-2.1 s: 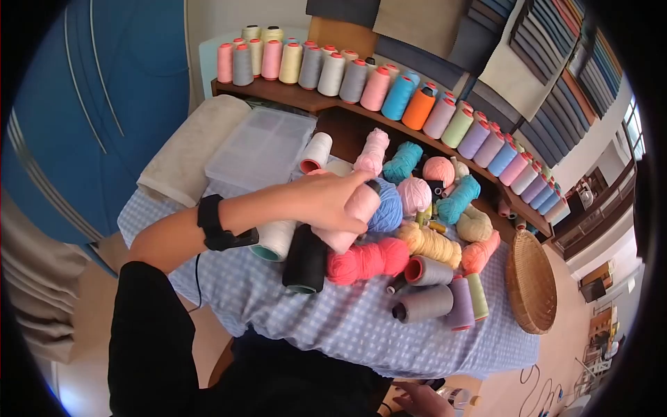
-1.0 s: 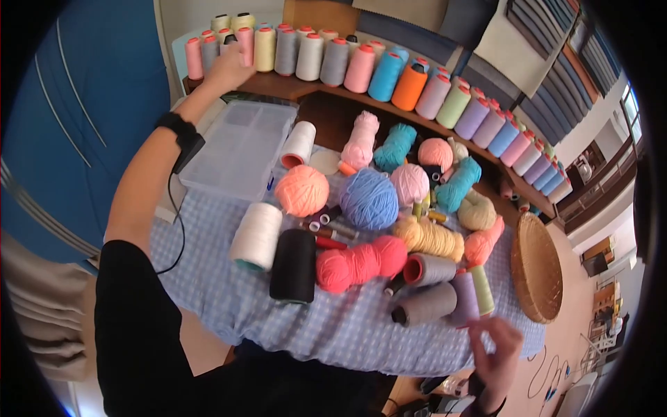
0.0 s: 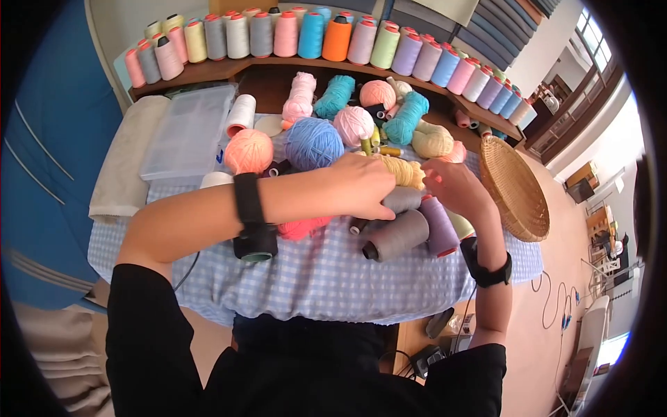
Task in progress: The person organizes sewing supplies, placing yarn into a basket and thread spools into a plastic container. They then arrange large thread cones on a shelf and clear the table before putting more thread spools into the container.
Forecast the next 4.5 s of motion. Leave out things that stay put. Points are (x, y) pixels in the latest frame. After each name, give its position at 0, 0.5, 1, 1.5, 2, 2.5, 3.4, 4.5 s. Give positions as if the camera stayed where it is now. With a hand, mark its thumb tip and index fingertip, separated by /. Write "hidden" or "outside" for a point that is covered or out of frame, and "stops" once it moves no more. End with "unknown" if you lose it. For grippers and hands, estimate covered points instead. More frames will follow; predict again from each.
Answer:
gray thread cone with red core: (402, 199) (411, 157) (375, 106) (356, 133) (325, 127) (187, 59) (187, 51) (183, 45)
light green thread cone: (462, 224) (462, 224) (462, 224) (462, 224) (458, 217) (455, 211) (457, 215) (212, 52)
left hand: (386, 219)/(374, 193) (392, 168)/(394, 144) (336, 121)/(339, 126) (339, 127)/(345, 132) (318, 151)/(317, 111) (195, 59)/(182, 55) (194, 62)/(190, 70) (222, 47)/(204, 36)
right hand: (427, 181)/(428, 170) (431, 192)/(433, 145) (388, 130)/(392, 90) (394, 100)/(381, 102) (379, 165)/(387, 136) (453, 232)/(461, 208) (458, 223)/(463, 196) (433, 230)/(442, 200)

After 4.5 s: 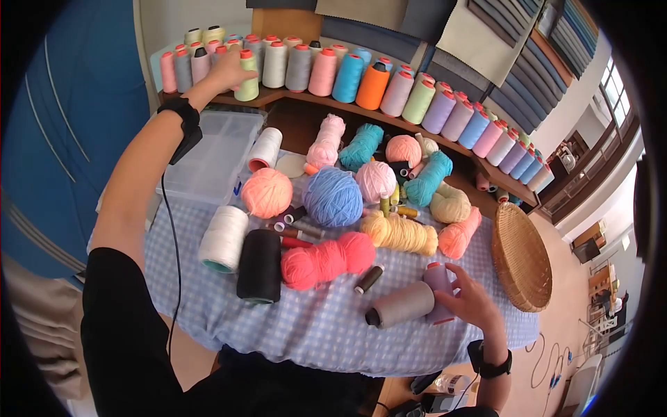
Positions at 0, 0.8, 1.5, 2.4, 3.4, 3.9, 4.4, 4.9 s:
lavender thread cone: (440, 291) (437, 262) (263, 76) (269, 74) stops
gray thread cone with black tip: (402, 304) (402, 304) (401, 308) (554, 150) (540, 190) stops
left hand: (258, 73)/(242, 57) (430, 273)/(444, 223) (272, 71)/(251, 55) (275, 75)/(269, 30) (270, 77)/(271, 32) (328, 114)/(334, 79) (359, 211)/(352, 189) (301, 271)/(301, 236)
right hand: (436, 298)/(450, 268) (429, 280)/(447, 229) (412, 325)/(404, 288) (561, 149)/(550, 156) (536, 188)/(542, 186) (538, 179)/(543, 191) (436, 227)/(435, 216) (397, 281)/(397, 266)

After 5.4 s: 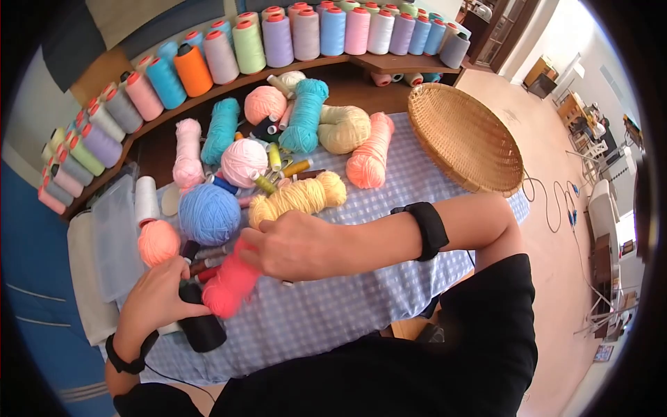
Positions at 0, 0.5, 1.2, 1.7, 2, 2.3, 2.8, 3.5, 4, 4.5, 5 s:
black thread cone: (200, 321) (202, 323) (194, 312) (192, 250) (355, 45) (440, 41) (439, 47) stops
white thread cone with green core: (162, 308) (162, 308) (162, 308) (162, 308) (162, 308) (162, 308) (162, 308) (165, 305) (206, 297) (409, 48) (421, 49)
left hand: (206, 310)/(182, 282) (201, 323)/(190, 304) (203, 311)/(174, 279) (206, 297)/(142, 224) (171, 289)/(141, 234) (148, 300)/(132, 272) (156, 303)/(135, 276) (174, 313)/(138, 279) (213, 331)/(154, 231) (191, 320)/(151, 248) (193, 315)/(160, 245)
right hand: (269, 260)/(262, 250) (256, 292)/(243, 262) (264, 291)/(245, 263) (219, 297)/(207, 229) (338, 64)/(352, 40) (424, 42)/(447, 40) (431, 45)/(444, 55) (284, 190)/(287, 166) (219, 322)/(178, 255) (404, 41)/(420, 23) (412, 41)/(434, 26)

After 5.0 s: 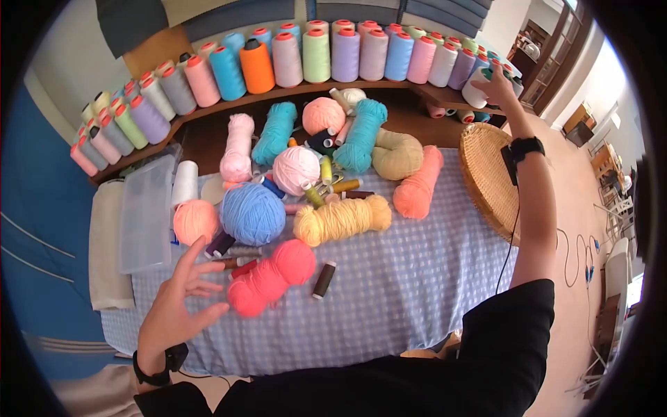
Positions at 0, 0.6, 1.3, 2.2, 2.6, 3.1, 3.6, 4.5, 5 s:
white thread cone with red core: (184, 182) (184, 182) (184, 182) (187, 182) (192, 177) (233, 140) (431, 66) (461, 79) (460, 80)
left hand: (219, 311)/(201, 235) (236, 312)/(229, 265) (233, 306)/(228, 267) (202, 184)/(184, 170) (204, 188)/(186, 170) (239, 146)/(222, 92) (309, 170)/(300, 92) (207, 216)/(211, 183) (259, 245)/(261, 184)
right hand: (471, 78)/(492, 67) (374, 91)/(381, 81) (348, 136)/(361, 130) (479, 108)/(466, 103) (475, 114)/(466, 108) (399, 148)/(399, 105) (423, 72)/(444, 56) (455, 86)/(469, 84) (344, 239)/(323, 204)

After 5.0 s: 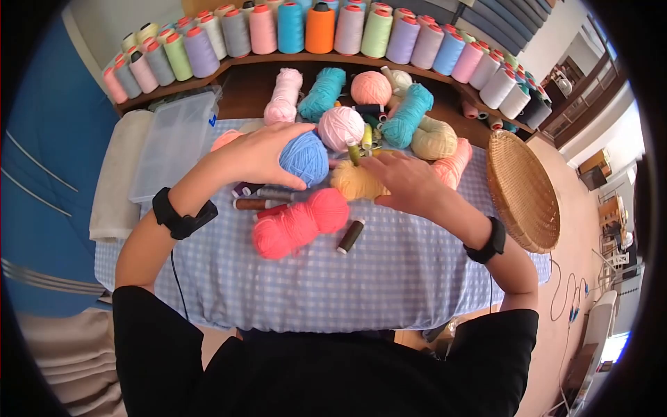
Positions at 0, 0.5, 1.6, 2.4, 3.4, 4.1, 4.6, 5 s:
yellow yarn skein: (367, 179) (533, 151) (521, 184) (521, 184) (521, 184) (521, 184) (521, 184) hidden
blue yarn ball: (301, 160) (368, 149) (540, 200) hidden hidden (543, 199) stops
teal yarn skein: (407, 116) (407, 116) (412, 113) (534, 179) (517, 199) stops
pale pink yarn ball: (341, 128) (341, 128) (341, 128) (342, 129) (373, 91) (461, 137) (504, 149) (504, 149)
beige yarn skein: (434, 139) (434, 139) (434, 139) (434, 139) (467, 108) (537, 166) stops
salmon yarn skein: (452, 164) (452, 164) (452, 164) (452, 164) (504, 133) (594, 188) (556, 235) (556, 235)
left hand: (299, 186)/(313, 129) (358, 181)/(376, 106) (421, 138)/(400, 102) (356, 134)/(363, 98) (376, 118)/(378, 63) (472, 165)/(471, 109) (494, 151)/(492, 111) (309, 237)/(315, 189)
right hand: (378, 199)/(365, 162) (529, 163)/(542, 125) (538, 197)/(543, 183) (524, 184)/(539, 164) (489, 157)/(489, 109) (581, 165)/(591, 153) (564, 193)/(573, 192) (470, 192)/(471, 163)

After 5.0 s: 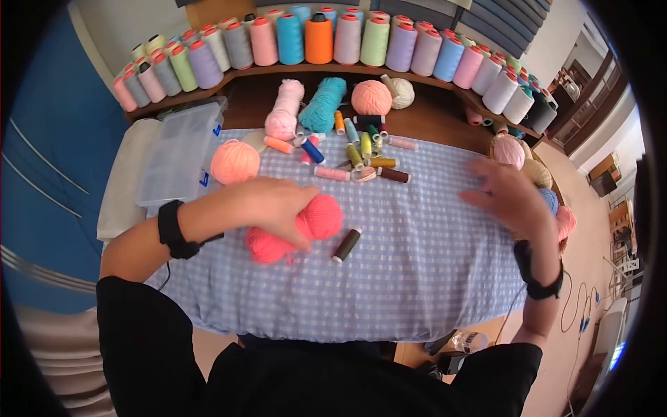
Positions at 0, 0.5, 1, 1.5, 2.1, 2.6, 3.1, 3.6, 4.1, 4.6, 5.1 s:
bright coral-pink yarn skein: (295, 227) (399, 164) (533, 194) (530, 200) stops
peach yarn ball: (236, 163) (236, 163) (238, 165) (357, 234) (542, 185) (554, 189) stops
teal yarn skein: (323, 104) (323, 104) (323, 104) (323, 104) (323, 104) (312, 100) (463, 144) (556, 217) (559, 217) (571, 224) (571, 224)
pale pink yarn skein: (285, 109) (285, 109) (285, 109) (285, 109) (286, 112) (274, 109) (425, 125) (412, 134) (401, 149) (475, 176) (581, 152)
left hand: (302, 243)/(311, 197) (296, 197)/(305, 140) (243, 190)/(248, 149) (349, 274)/(378, 169) (332, 114)/(304, 101) (311, 109)/(290, 94) (431, 181)/(417, 154) (421, 162)/(412, 148) (402, 169)/(399, 161) (454, 202)/(470, 193) (445, 215)/(466, 188)
right hand: (468, 199)/(470, 168) (426, 185)/(431, 147) (539, 210)/(547, 196) (357, 271)/(350, 203) (535, 184)/(546, 174) (537, 179)/(549, 161) (462, 149)/(496, 94) (558, 208)/(566, 194) (556, 209)/(568, 187) (500, 206)/(497, 178) (574, 153)/(586, 134)

